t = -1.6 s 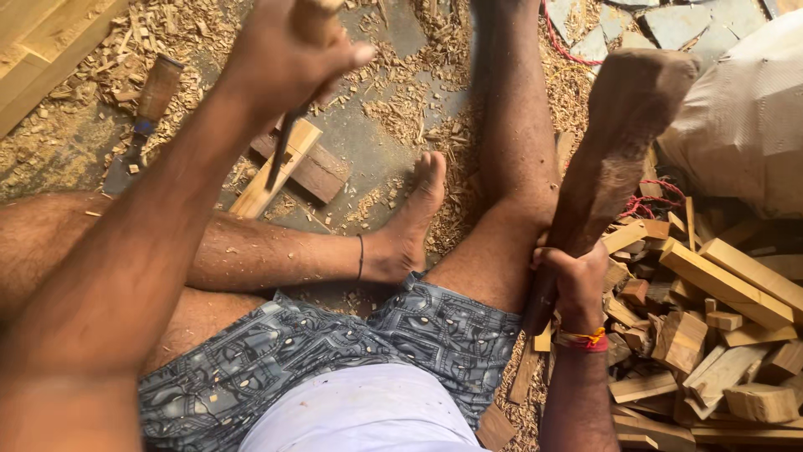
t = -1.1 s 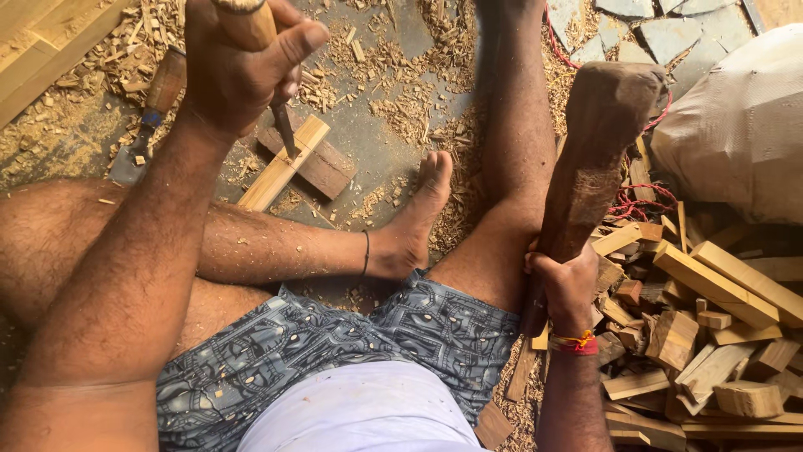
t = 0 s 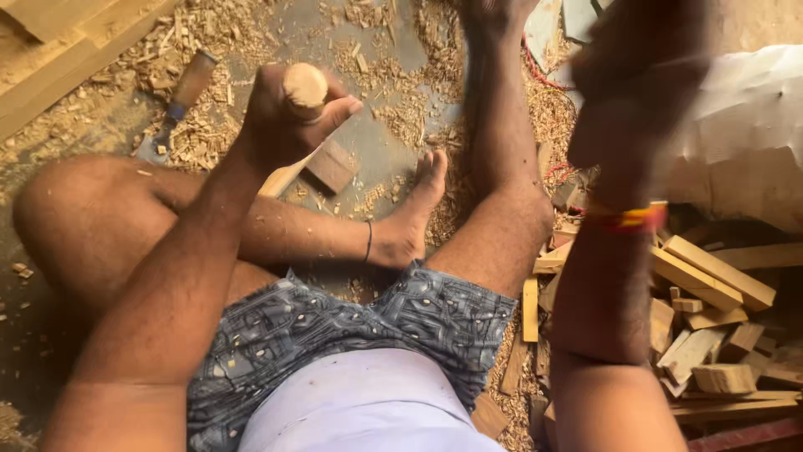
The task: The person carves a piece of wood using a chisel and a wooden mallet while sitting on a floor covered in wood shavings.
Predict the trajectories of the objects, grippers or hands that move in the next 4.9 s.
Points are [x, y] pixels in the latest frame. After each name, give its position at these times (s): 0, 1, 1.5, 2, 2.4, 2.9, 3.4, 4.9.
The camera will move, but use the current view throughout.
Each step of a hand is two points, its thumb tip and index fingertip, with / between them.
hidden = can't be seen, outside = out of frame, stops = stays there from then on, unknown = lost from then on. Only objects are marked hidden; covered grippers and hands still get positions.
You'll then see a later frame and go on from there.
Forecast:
chisel with round wooden handle: [304, 100] [295, 112] [289, 106] [290, 98] [292, 94] [316, 83] [302, 115] [187, 40]
wooden mallet: [646, 44] [358, 60] [517, 60] [446, 159] [409, 172] [414, 149] [404, 137] [414, 157]
light wood piece with mortise slot: [284, 177] [284, 177] [284, 177] [284, 177] [284, 177] [284, 177] [284, 177] [310, 157]
left hand: [361, 106]/[346, 105] [352, 116]/[335, 116] [345, 114]/[331, 117] [336, 113]/[334, 102] [337, 91]/[331, 87] [358, 79]/[349, 78] [345, 114]/[338, 104] [207, 20]/[189, 13]
right hand: [606, 81]/[622, 62] [506, 118]/[509, 101] [517, 107]/[526, 91] [423, 205]/[424, 197] [392, 193]/[425, 163] [402, 199]/[428, 147] [385, 177]/[387, 152] [306, 196]/[301, 160]

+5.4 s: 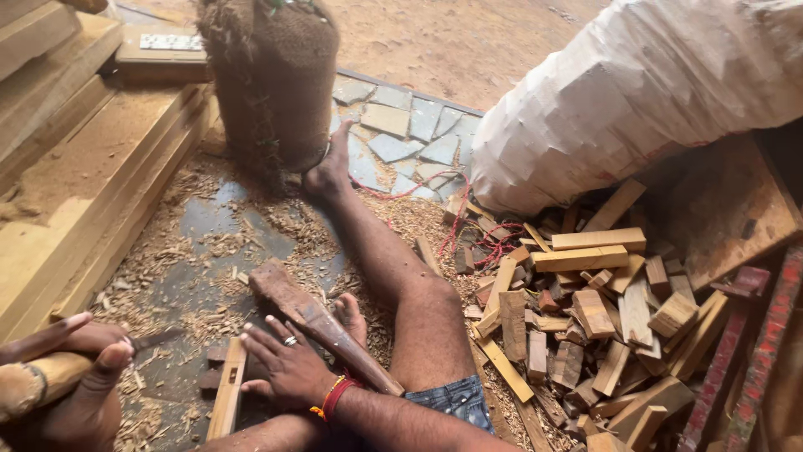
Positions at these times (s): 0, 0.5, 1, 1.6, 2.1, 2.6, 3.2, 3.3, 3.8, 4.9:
chisel with round wooden handle: [69, 370] [81, 384] [101, 374] [129, 368] [136, 366] [129, 365] [139, 368] [139, 368] [163, 367] [147, 363]
left hand: [116, 342]/[92, 346] [133, 350]/[110, 351] [150, 338]/[133, 331] [173, 340]/[155, 326] [180, 341]/[161, 323] [176, 338]/[160, 329] [184, 345]/[165, 327] [186, 346]/[167, 327] [162, 346]/[167, 328] [141, 336]/[143, 326]
right hand: [241, 396]/[234, 346] [249, 389]/[240, 345] [253, 412]/[229, 380] [255, 407]/[228, 382] [257, 408]/[231, 391] [257, 402]/[230, 384] [253, 406]/[242, 396] [251, 400]/[241, 384] [248, 385]/[247, 378] [257, 384]/[250, 379]

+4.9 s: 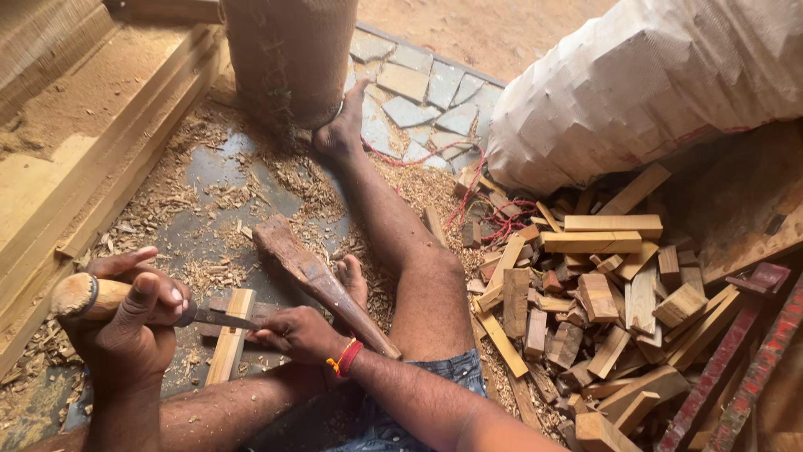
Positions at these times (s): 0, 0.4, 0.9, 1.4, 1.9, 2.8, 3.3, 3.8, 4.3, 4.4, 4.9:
chisel with round wooden handle: [151, 305] [142, 301] [157, 297] [176, 294] [167, 293] [160, 296] [168, 291] [167, 293] [167, 282] [161, 269] [192, 266]
wooden mallet: [319, 284] [319, 284] [306, 270] [305, 270] [306, 270] [307, 269] [306, 268] [306, 268] [304, 270] [307, 268] [307, 278]
left hand: [145, 278]/[147, 268] [139, 275]/[140, 267] [189, 269]/[180, 254] [210, 272]/[201, 253] [202, 271]/[193, 253] [192, 269]/[183, 258] [203, 270]/[190, 252] [201, 271]/[189, 252] [209, 261]/[202, 246] [215, 256]/[206, 245] [245, 249]/[226, 233]
right hand: [258, 337]/[251, 332] [267, 329]/[258, 320] [310, 309]/[317, 257] [315, 310]/[320, 252] [302, 300]/[318, 245] [323, 323]/[314, 273] [322, 316]/[318, 267] stops

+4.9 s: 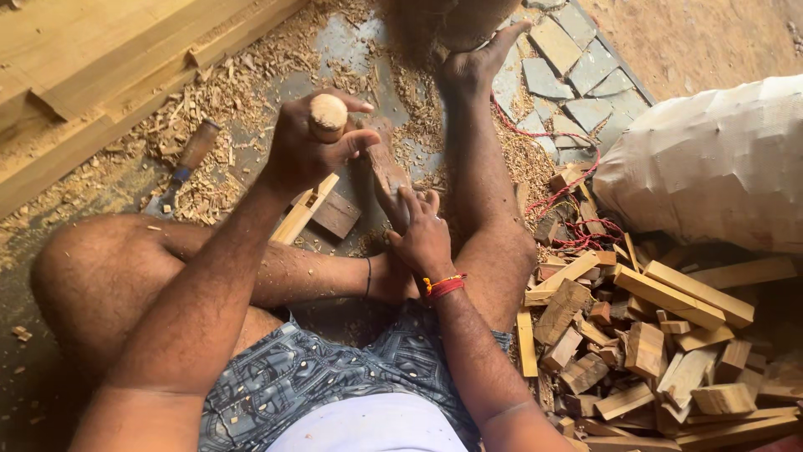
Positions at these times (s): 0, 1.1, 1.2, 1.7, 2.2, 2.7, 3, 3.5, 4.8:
chisel with round wooden handle: [325, 132] [366, 146] [373, 149] [357, 115] [369, 129] [354, 142] [345, 154] [355, 139] [347, 119]
wooden mallet: [394, 195] [410, 207] [422, 194] [642, 183] [476, 93] [750, 115] [464, 99] [502, 120] [415, 227]
left hand: [377, 140]/[367, 115] [397, 152]/[392, 150] [400, 175]/[400, 157] [400, 136]/[386, 125] [399, 143]/[384, 135] [390, 157]/[376, 147] [384, 163]/[365, 154] [395, 144]/[376, 137] [401, 96]/[385, 100]
right hand: [389, 236]/[405, 187] [403, 223]/[430, 183] [413, 217]/[441, 181] [599, 209]/[613, 167] [528, 145]/[574, 88] [717, 110]/outside [517, 164]/[521, 122] [525, 151]/[547, 97] [409, 265]/[415, 227]

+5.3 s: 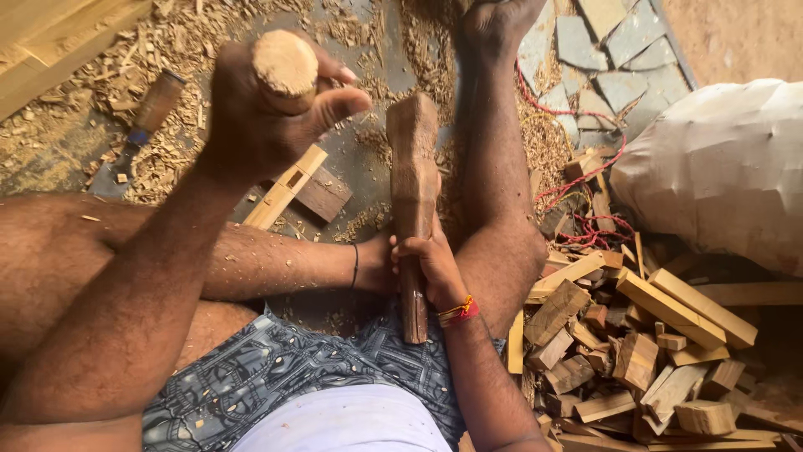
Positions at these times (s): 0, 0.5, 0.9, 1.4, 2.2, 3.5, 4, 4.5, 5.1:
chisel with round wooden handle: [286, 94] [367, 138] [363, 107] [361, 82] [338, 121] [364, 87] [306, 169] [375, 67] [403, 43]
wooden mallet: [413, 207] [416, 208] [449, 194] outside hidden [794, 173] [555, 63] [442, 163] [410, 183]
left hand: [357, 108]/[337, 91] [412, 156]/[394, 135] [417, 129]/[403, 105] [405, 99]/[380, 87] [384, 139]/[359, 130] [397, 114]/[381, 103] [353, 165]/[339, 157] [400, 82]/[390, 76] [413, 51]/[408, 50]
right hand: [402, 247]/[412, 203] [406, 241]/[416, 204] [433, 236]/[450, 202] [578, 26]/outside outside [712, 115]/outside [512, 170]/[549, 133] [421, 225]/[420, 219] [399, 231]/[398, 222]

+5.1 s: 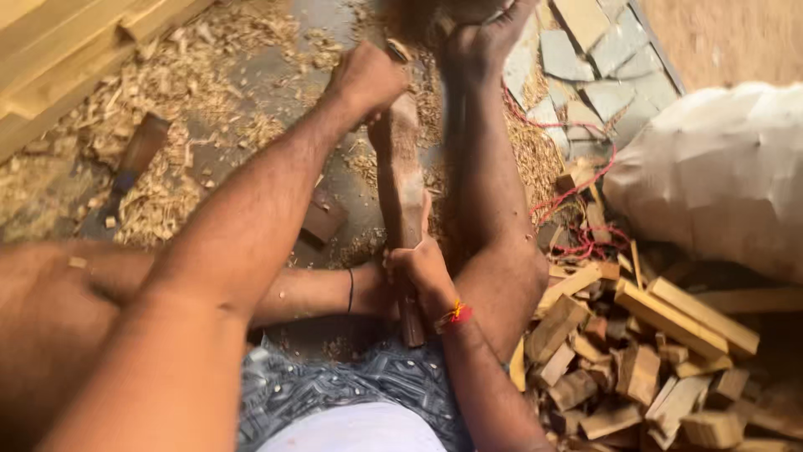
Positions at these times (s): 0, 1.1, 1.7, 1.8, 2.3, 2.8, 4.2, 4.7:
chisel with round wooden handle: [386, 69] [254, 107] [330, 140] [329, 142] [304, 172] [301, 191] [236, 291] [229, 289]
wooden mallet: [401, 207] [405, 212] [622, 163] [653, 163] [696, 131] [625, 100] [410, 205] [414, 206]
left hand: [397, 77]/[392, 75] [304, 94]/[296, 103] [372, 140]/[348, 154] [371, 142]/[344, 155] [352, 172]/[335, 173] [352, 199]/[342, 191] [266, 322]/[288, 282] [269, 285]/[243, 293]
right hand: [393, 255]/[391, 246] [394, 266]/[393, 255] [525, 196]/[539, 168] [548, 170]/[568, 129] [651, 118]/[716, 53] [589, 141]/[637, 89] [397, 257]/[397, 248] [395, 258]/[396, 250]

